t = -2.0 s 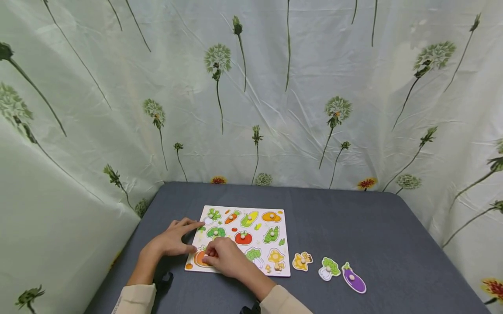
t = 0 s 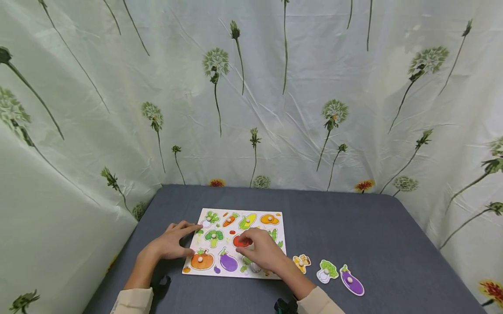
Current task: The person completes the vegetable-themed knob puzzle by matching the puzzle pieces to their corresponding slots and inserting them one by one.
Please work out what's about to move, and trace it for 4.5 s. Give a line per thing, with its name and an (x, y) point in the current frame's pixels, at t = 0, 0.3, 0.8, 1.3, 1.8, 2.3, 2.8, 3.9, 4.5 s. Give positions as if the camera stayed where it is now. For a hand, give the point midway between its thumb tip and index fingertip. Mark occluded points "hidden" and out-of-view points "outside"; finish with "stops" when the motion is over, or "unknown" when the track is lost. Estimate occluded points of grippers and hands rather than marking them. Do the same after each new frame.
purple eggplant puzzle piece: (352, 281) (352, 281) (352, 281) hidden hidden hidden (352, 279) (350, 269) (322, 255)
right hand: (234, 249) (253, 248) (281, 251) (311, 256) (327, 265) (334, 279) (342, 281) (347, 273) (320, 259)

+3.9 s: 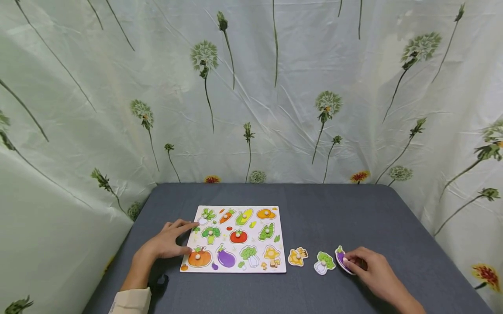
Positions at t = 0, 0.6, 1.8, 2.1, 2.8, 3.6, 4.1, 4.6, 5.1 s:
purple eggplant puzzle piece: (346, 261) (318, 248) (272, 244) (264, 245) (245, 245) (229, 252) (225, 257) stops
right hand: (343, 265) (316, 253) (270, 249) (261, 250) (242, 250) (225, 256) (220, 261) stops

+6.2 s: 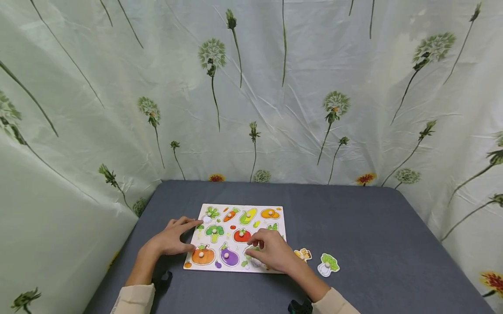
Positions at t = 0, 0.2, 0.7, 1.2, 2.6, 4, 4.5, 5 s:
green and white cabbage puzzle piece: (328, 265) (328, 265) (328, 265) (328, 265) (328, 265) (303, 241) (285, 240) (271, 243)
right hand: (245, 252) (253, 251) (277, 251) (299, 248) (327, 269) (302, 247) (284, 245) (271, 247)

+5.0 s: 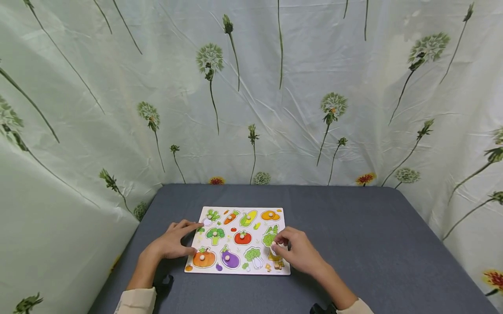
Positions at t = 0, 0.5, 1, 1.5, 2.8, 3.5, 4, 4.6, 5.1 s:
green and white cabbage puzzle piece: (271, 244) (259, 253) (254, 256) stops
right hand: (271, 249) (258, 258) (253, 261) (253, 262) (266, 252) (293, 251) (299, 262) (303, 262) (307, 261)

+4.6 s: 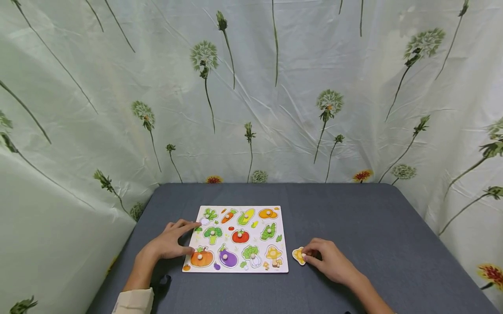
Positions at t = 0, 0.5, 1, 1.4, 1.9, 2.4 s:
yellow mushroom puzzle piece: (302, 256) (307, 254) (308, 250) (305, 247) (293, 243) (279, 248)
right hand: (300, 260) (305, 259) (306, 254) (303, 251) (289, 247) (275, 251)

